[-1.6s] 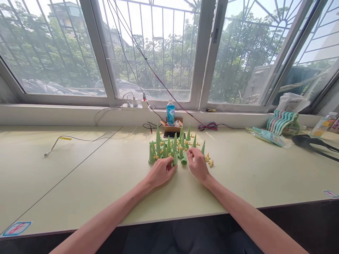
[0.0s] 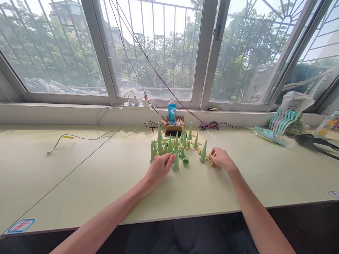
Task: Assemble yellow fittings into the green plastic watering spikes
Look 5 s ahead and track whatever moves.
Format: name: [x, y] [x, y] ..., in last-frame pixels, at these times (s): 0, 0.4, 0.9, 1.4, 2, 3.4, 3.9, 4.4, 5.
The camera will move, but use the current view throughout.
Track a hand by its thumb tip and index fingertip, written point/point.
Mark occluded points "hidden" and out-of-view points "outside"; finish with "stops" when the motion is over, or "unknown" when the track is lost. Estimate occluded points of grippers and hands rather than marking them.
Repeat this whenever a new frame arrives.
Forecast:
small yellow fitting: [210, 157] [212, 153] [207, 146] [181, 164] [179, 162] [183, 156] stops
left hand: [174, 156]/[165, 165] [174, 156]/[165, 166] [179, 165]/[176, 169] [181, 168]/[182, 171] [180, 164]/[180, 166] [176, 162]/[175, 166] [177, 164]/[174, 167] [177, 164]/[173, 169] [176, 156]/[169, 162]
right hand: [211, 157]/[211, 156] [214, 156]/[212, 152] [208, 147]/[208, 145] [183, 163]/[182, 164] [182, 163]/[181, 165] [186, 157]/[183, 159] stops

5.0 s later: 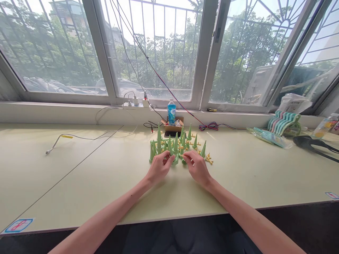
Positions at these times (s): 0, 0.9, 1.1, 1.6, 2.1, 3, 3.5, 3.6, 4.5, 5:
green plastic watering spike: [175, 158] [175, 158] [175, 159] [175, 159] [176, 159] [176, 157] [178, 158] [178, 158] [176, 166] [176, 165]
left hand: [175, 156]/[169, 163] [176, 159]/[168, 165] [176, 160]/[169, 165] [176, 161]/[171, 165] [176, 161]/[171, 166] [177, 161]/[175, 164] [176, 160]/[178, 156] [176, 158]/[175, 156] [178, 158]/[175, 157] [177, 161]/[176, 159]
right hand: [184, 156]/[182, 158] [182, 161]/[179, 162] [182, 161]/[179, 162] [181, 161]/[179, 164] [182, 161]/[182, 167] [183, 158]/[185, 168] [184, 156]/[185, 163] [184, 156]/[185, 162] [183, 160]/[185, 168] [183, 159]/[186, 168]

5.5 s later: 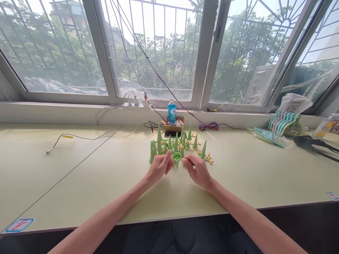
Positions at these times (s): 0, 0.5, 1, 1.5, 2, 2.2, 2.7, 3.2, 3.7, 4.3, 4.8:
left hand: [171, 151]/[171, 169] [175, 153]/[175, 174] [177, 158]/[173, 170] [177, 161]/[179, 166] [179, 163]/[179, 164] [179, 163]/[178, 163] [178, 159]/[178, 159] [178, 156]/[178, 172] [180, 161]/[173, 170] [180, 164]/[178, 161] [179, 160]/[177, 158]

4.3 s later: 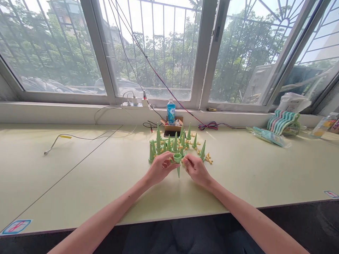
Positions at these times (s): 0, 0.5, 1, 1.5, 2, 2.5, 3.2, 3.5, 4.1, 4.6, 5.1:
left hand: [179, 164]/[178, 161] [178, 159]/[176, 158] [176, 154]/[178, 173] [177, 158]/[176, 172] [178, 162]/[177, 171] [179, 165]/[179, 166] [178, 163]/[180, 156] [174, 154]/[173, 170] [179, 162]/[171, 170] [180, 166]/[177, 162] [180, 164]/[177, 159]

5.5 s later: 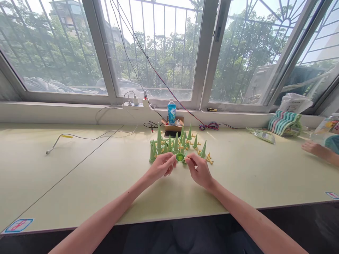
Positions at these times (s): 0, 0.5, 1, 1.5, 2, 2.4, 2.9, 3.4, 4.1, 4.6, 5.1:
green plastic watering spike: [180, 157] [179, 163] [179, 163] [179, 160] [179, 157] [178, 161] [178, 163] [178, 164] [180, 158] [178, 162] [179, 164]
left hand: [177, 156]/[176, 166] [177, 157]/[179, 171] [179, 163]/[178, 168] [180, 167]/[180, 162] [179, 163]/[178, 156] [177, 155]/[177, 173] [179, 159]/[174, 172] [181, 165]/[176, 164] [178, 159]/[175, 163] [176, 155]/[179, 175] [180, 165]/[176, 173]

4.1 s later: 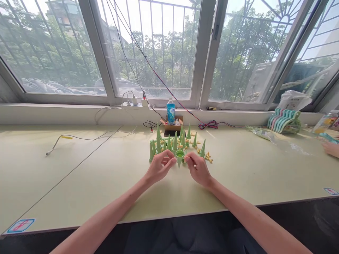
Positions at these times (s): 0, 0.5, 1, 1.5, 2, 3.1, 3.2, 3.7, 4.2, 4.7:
green plastic watering spike: [180, 157] [178, 161] [179, 163] [178, 160] [179, 156] [178, 165] [178, 163] [178, 159] [179, 162] [179, 163]
left hand: [177, 158]/[174, 162] [176, 154]/[178, 174] [179, 163]/[176, 171] [180, 166]/[180, 163] [179, 162]/[178, 156] [180, 163]/[171, 167] [180, 164]/[171, 166] [179, 163]/[179, 157] [176, 156]/[176, 172] [179, 164]/[178, 169]

